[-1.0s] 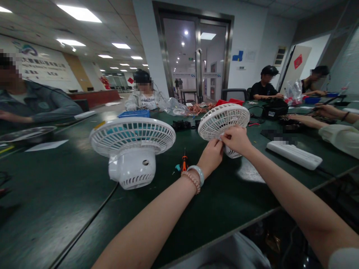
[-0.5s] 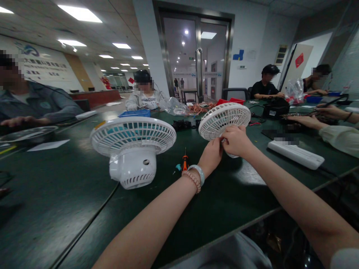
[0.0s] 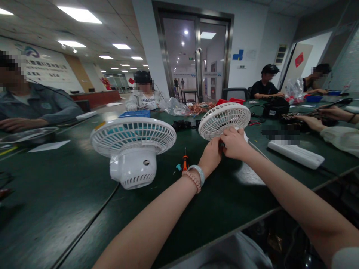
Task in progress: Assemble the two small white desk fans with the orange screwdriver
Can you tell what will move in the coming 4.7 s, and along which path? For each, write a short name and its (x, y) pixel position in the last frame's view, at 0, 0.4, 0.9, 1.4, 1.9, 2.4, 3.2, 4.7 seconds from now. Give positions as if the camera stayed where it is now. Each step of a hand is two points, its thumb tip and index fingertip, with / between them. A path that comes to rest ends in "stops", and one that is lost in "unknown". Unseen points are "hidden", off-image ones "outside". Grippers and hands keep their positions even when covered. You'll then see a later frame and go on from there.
left hand: (220, 148)/(223, 142) (211, 150)/(216, 139) (210, 161)/(211, 154) (207, 160)/(211, 163) (209, 154)/(214, 153) (217, 146)/(221, 145) (217, 146)/(220, 144) (219, 151)/(224, 148)

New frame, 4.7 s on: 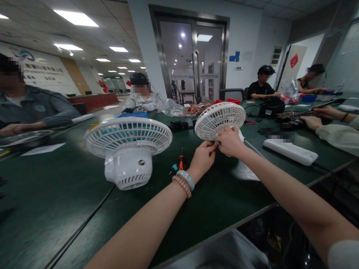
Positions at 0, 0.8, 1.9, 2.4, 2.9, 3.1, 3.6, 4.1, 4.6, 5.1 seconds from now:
orange screwdriver: (181, 164) (181, 164) (183, 147) (187, 148) (190, 150) stops
left hand: (215, 150)/(219, 147) (209, 159)/(217, 145) (181, 151)/(183, 147) (177, 148)/(181, 148) (180, 150)/(185, 150) (181, 150)/(185, 150) (182, 149)/(186, 150) (182, 150)/(185, 153) (179, 155)/(180, 152) (182, 156)/(181, 153)

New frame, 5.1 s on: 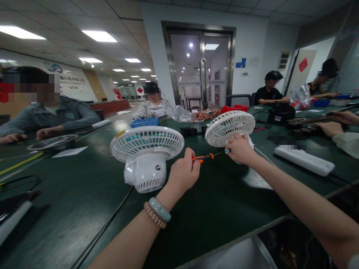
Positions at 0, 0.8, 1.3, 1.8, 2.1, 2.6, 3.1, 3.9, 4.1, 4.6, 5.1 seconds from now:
left hand: (196, 161)/(195, 158) (195, 165)/(195, 156) (195, 164)/(197, 159) (194, 164)/(196, 160) (193, 165)/(196, 160) (194, 164)/(197, 161) (193, 162)/(196, 161) (199, 168)/(200, 156) (202, 167)/(201, 154) (197, 164)/(196, 152) (198, 166)/(200, 156)

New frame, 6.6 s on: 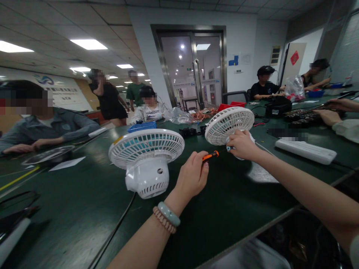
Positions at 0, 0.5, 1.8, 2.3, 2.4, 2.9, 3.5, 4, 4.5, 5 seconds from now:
left hand: (206, 165)/(207, 154) (203, 165)/(206, 154) (199, 157)/(198, 159) (197, 158)/(196, 159) (197, 158)/(197, 159) (199, 160)/(198, 158) (200, 164)/(200, 155) (200, 159)/(199, 156) (198, 163)/(199, 155) (201, 160)/(199, 159)

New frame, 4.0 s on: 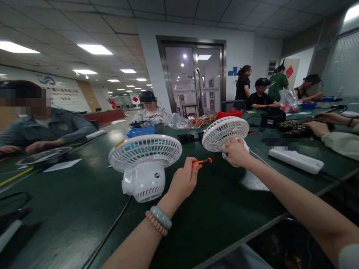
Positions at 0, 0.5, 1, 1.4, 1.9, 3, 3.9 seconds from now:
orange screwdriver: (204, 161) (203, 162) (205, 164) (205, 165) (206, 164) (207, 165) (202, 171)
left hand: (197, 166)/(196, 162) (195, 169)/(196, 162) (198, 166)/(196, 166) (199, 174)/(198, 164) (198, 167)/(197, 164) (200, 173)/(198, 162) (200, 175)/(196, 175)

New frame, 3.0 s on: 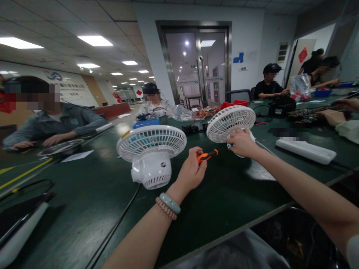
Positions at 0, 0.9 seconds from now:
left hand: (204, 162)/(202, 151) (204, 164)/(200, 164)

